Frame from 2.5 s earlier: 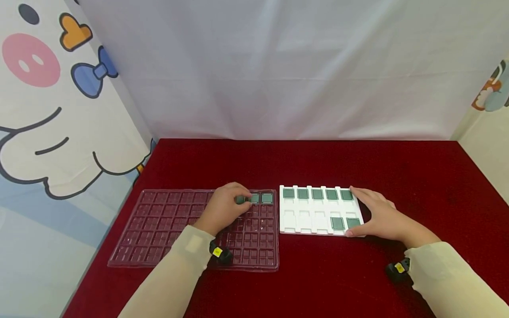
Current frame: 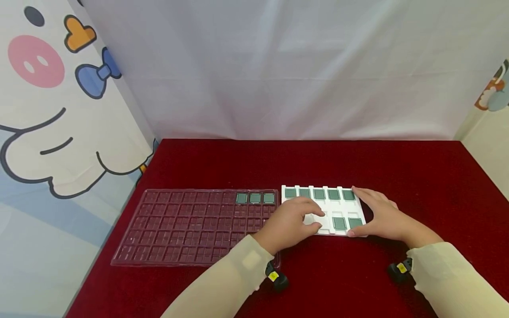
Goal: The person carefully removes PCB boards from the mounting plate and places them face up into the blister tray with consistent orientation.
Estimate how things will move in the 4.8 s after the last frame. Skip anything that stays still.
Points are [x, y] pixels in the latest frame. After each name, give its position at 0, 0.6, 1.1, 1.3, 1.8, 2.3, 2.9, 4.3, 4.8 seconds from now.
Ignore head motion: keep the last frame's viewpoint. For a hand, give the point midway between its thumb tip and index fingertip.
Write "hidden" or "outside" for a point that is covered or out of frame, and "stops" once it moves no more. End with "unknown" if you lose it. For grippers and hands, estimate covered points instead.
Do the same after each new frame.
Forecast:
left hand: [315, 216] [329, 217] [335, 219] stops

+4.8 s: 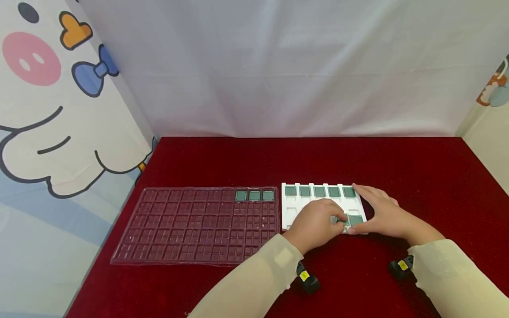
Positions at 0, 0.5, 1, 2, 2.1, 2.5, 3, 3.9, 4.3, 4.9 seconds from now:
small square green PCB board: [340, 220] [339, 221] [331, 218] [310, 211] [308, 211] [297, 211] [278, 204] [249, 196] [239, 190] [229, 187]
left hand: [336, 217] [334, 218] [326, 217] [304, 211] [303, 211] [292, 210] [273, 204] [246, 196] [237, 192] [228, 188]

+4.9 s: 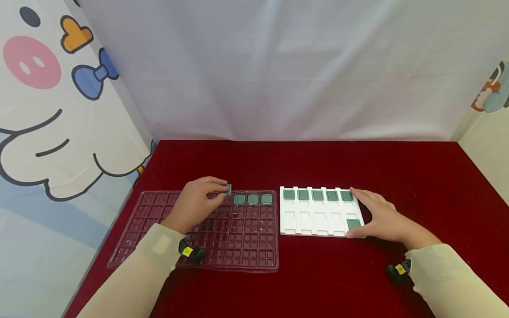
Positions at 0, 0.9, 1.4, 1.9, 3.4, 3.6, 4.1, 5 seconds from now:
left hand: [226, 191] [225, 194] [226, 197] [226, 198] [240, 200] [246, 200] [260, 202] [286, 208]

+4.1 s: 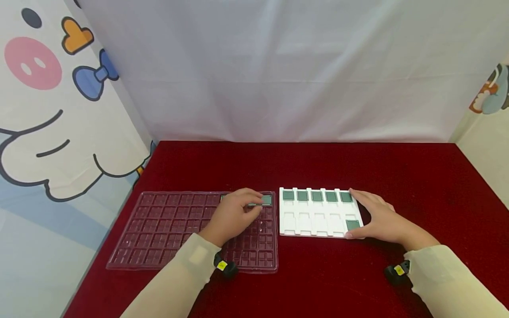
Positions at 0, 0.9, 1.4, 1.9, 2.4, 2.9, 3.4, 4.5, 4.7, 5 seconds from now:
left hand: [259, 203] [285, 208] [300, 211] [313, 216] [323, 218] [333, 220] [337, 220] [342, 221] stops

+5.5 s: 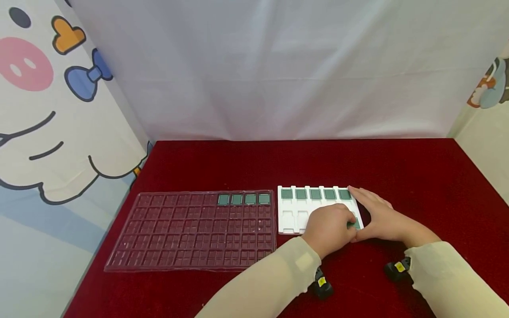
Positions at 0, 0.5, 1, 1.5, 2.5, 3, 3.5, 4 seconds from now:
small square green PCB board: [354, 225] [354, 224] [353, 223] [350, 222] [336, 221] [325, 222] [309, 224] [296, 221]
left hand: [344, 222] [345, 220] [343, 219] [340, 219] [327, 220] [317, 220] [303, 222] [291, 220]

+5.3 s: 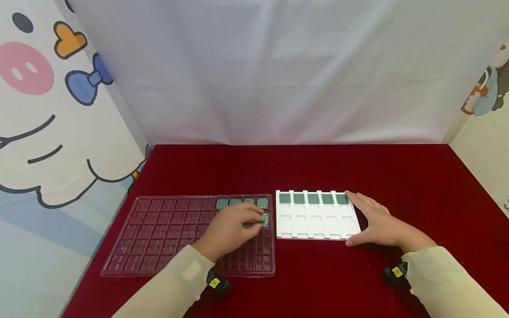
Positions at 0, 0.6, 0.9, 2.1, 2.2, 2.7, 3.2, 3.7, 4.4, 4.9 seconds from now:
small square green PCB board: [263, 220] [242, 210] [232, 204] [212, 197] [210, 198] [209, 201] stops
left hand: [259, 219] [239, 209] [232, 205] [211, 199] [210, 199] [208, 201] [208, 202] [209, 203] [209, 203] [216, 200]

